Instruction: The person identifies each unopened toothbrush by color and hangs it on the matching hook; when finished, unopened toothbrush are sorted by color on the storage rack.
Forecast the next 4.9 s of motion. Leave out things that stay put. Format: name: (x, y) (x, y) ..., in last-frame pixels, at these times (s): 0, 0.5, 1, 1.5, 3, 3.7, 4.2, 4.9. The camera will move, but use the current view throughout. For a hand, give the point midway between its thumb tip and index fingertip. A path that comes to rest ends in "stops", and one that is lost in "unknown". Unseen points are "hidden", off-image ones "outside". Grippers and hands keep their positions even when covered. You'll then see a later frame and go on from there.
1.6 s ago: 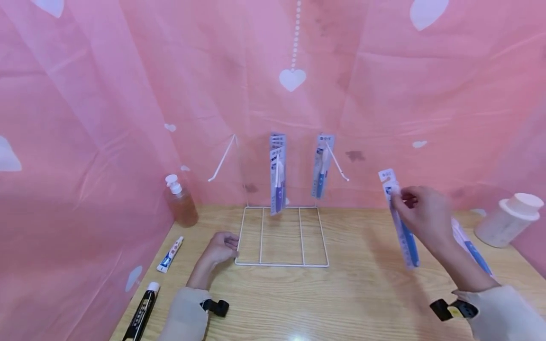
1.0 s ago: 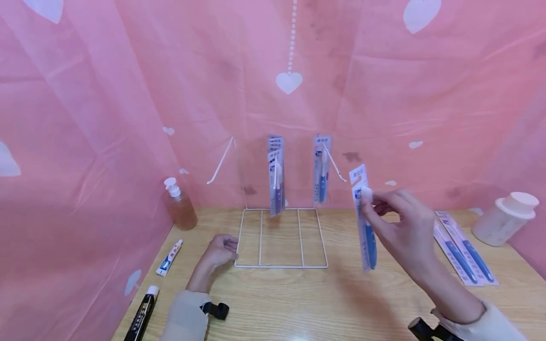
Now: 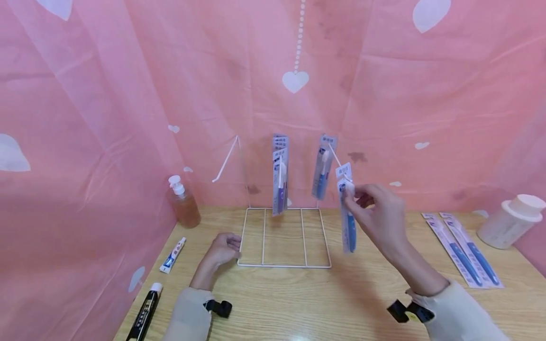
packaged blue toothbrush: (347, 208) (326, 184) (323, 176) stops
packaged blue toothbrush: (453, 250) (453, 250) (453, 250) (453, 250) hidden (445, 222) (415, 204) (363, 213)
right hand: (358, 195) (343, 171) (339, 165) (347, 181) unknown

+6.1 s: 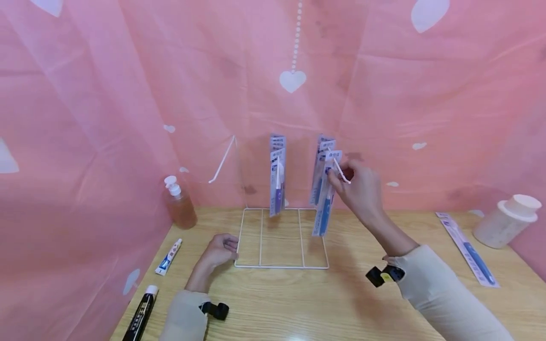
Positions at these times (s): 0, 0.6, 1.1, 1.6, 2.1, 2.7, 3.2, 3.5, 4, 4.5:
packaged blue toothbrush: (327, 194) (326, 179) stops
packaged blue toothbrush: (467, 249) (467, 249) (467, 249) (467, 249) (467, 249) (453, 234) (451, 218) (448, 198) (425, 200) (374, 213)
right hand: (343, 174) (340, 166) (357, 180) (453, 207) (464, 225) (460, 226) unknown

